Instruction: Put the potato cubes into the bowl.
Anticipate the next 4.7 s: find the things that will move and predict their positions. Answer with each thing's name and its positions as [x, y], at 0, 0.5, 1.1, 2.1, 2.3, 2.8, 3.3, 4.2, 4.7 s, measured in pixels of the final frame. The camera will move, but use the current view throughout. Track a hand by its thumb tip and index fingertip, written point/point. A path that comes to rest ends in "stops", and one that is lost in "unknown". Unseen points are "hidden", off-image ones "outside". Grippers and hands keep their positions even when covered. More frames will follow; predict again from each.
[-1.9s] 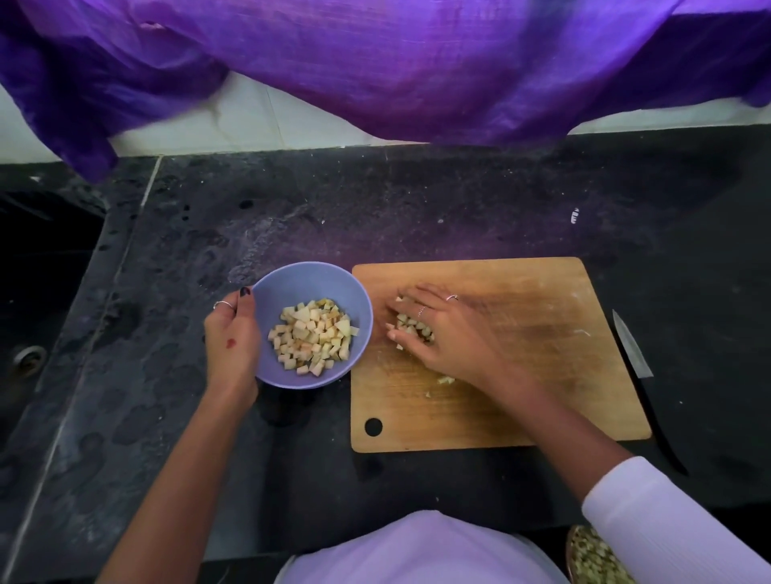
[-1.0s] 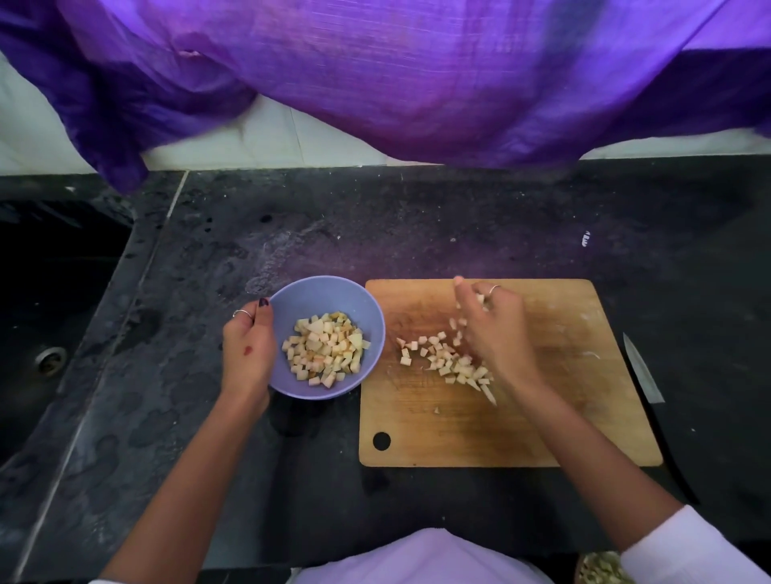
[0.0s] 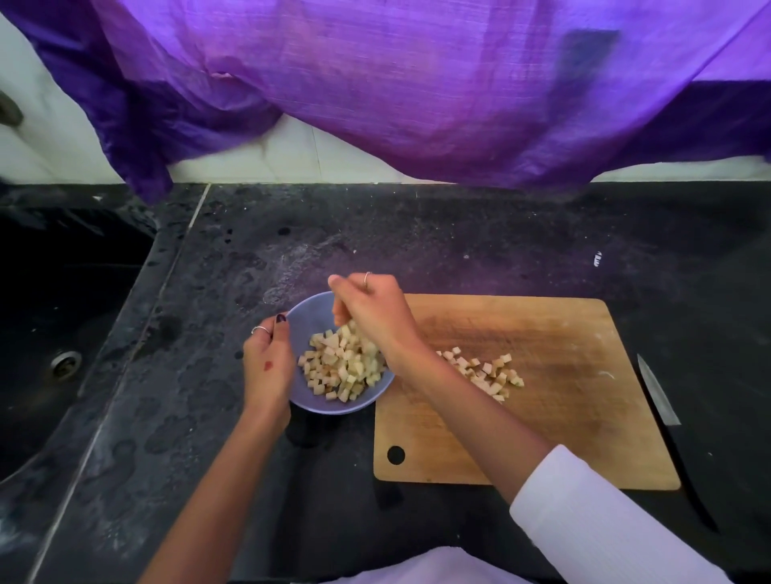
handful of potato cubes: [484, 372] [484, 372] [466, 373] [450, 396] [440, 391] [471, 365] [502, 339] hidden hidden
left hand: [281, 318]/[297, 333] [283, 320]/[299, 322] [281, 318]/[297, 312] stops
right hand: [335, 278]/[337, 316] [322, 360]/[323, 348] [441, 405]/[484, 334] [422, 410]/[423, 370] [406, 387]/[408, 346] [430, 389]/[436, 387] [481, 305]/[472, 328] [317, 246]/[340, 290] [438, 297]/[431, 296]

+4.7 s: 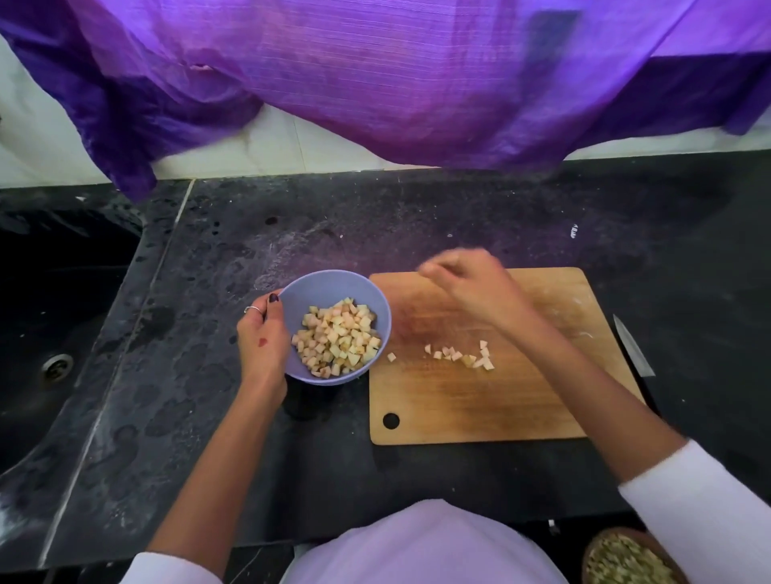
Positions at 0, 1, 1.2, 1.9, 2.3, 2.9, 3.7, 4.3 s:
small bunch of potato cubes: [463, 356] hidden hidden [474, 364] [418, 324] hidden hidden hidden
left hand: [273, 298]/[291, 295] [270, 300]/[291, 312] [271, 300]/[288, 312] [267, 301]/[284, 308] [270, 303]/[287, 305] [274, 307]/[289, 305] [270, 305]/[283, 297] [270, 308]/[283, 302]
right hand: [422, 268]/[416, 269] [415, 393]/[398, 375] [455, 369]/[421, 342] [453, 354]/[444, 363] [396, 301]/[388, 297] [386, 297]/[376, 295] [481, 432]/[443, 388] [507, 442]/[465, 421]

